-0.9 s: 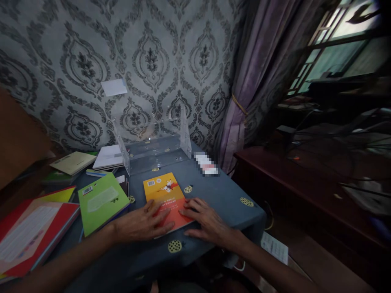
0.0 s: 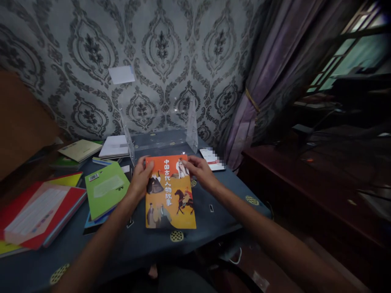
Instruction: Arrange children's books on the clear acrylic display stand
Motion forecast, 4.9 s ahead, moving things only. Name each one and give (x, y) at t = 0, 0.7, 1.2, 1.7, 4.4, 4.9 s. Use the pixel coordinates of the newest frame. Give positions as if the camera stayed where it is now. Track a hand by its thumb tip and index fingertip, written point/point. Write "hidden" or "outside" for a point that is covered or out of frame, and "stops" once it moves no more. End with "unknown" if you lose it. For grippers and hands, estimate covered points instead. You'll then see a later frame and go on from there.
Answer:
orange illustrated storybook: (170, 191) (172, 199) (172, 200) (170, 193) (166, 164) (168, 149)
left hand: (154, 160)/(152, 157) (160, 182)/(157, 173) (166, 187)/(169, 179) (182, 216)/(192, 208) unknown
right hand: (181, 161)/(181, 166) (176, 174)/(174, 170) (180, 173)/(177, 169) (180, 174)/(177, 170) (180, 160)/(181, 160) (187, 146)/(183, 142)

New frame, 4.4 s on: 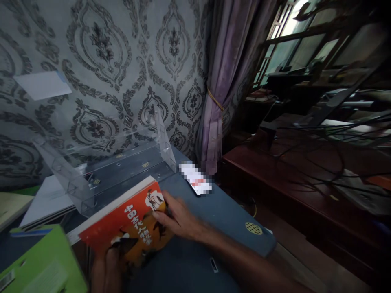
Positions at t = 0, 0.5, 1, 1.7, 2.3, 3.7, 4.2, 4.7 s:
orange illustrated storybook: (131, 226) (133, 203) (152, 151) (164, 163) (166, 159) (138, 175) (102, 214) (47, 271)
right hand: (152, 214)/(154, 206) (157, 191)/(151, 181) unknown

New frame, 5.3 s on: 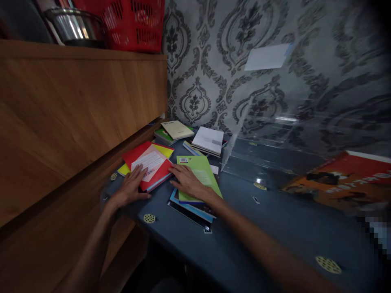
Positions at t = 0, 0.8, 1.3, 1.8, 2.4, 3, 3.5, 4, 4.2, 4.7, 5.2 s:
red and pink puzzle books: (148, 165) (150, 167) (149, 163) (137, 138) (140, 145) (138, 143) (140, 152) (141, 182) stops
left hand: (149, 195)/(146, 169) (147, 195)/(148, 172) (144, 182)/(147, 167) unknown
right hand: (171, 182)/(166, 171) (174, 180)/(167, 167) (168, 174)/(164, 160) (147, 127)/(149, 125) (147, 150)/(148, 144) (147, 151)/(147, 147) (156, 152)/(154, 148) (178, 170)/(172, 157) (211, 176)/(210, 165) (213, 183)/(214, 174) (212, 187)/(217, 179)

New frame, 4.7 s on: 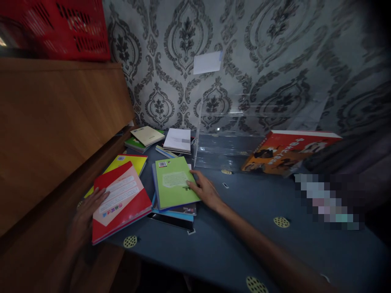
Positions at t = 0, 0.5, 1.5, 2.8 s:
right hand: (188, 181)/(188, 172) (188, 186)/(192, 176) (192, 184)/(188, 186) (182, 180)/(179, 184)

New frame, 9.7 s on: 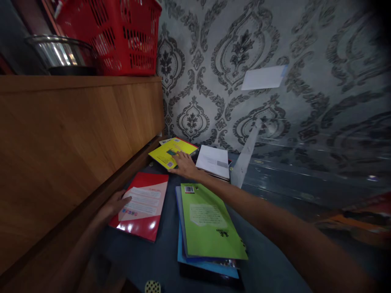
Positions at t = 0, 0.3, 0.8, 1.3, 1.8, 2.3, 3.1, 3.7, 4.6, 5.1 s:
yellow book: (173, 153) (174, 153) (172, 155) (173, 162) (168, 187) (161, 230) (200, 241) (192, 247) (215, 275) (214, 272)
left hand: (134, 198)/(134, 190) (139, 195)/(136, 194) (157, 168)/(164, 160) (158, 177)/(163, 173) (158, 216)/(161, 212) (166, 235)/(169, 217) (176, 206)/(173, 191) (170, 209)/(172, 201) (188, 229)/(191, 218) (191, 225)/(190, 216)
right hand: (169, 170)/(172, 157) (169, 170)/(167, 161) (174, 168)/(170, 165) (185, 171)/(180, 165) (181, 192)/(177, 183) (176, 218)/(167, 212) (212, 238)/(204, 224) (205, 245)/(199, 230) (195, 223)/(194, 201) (223, 233)/(221, 214)

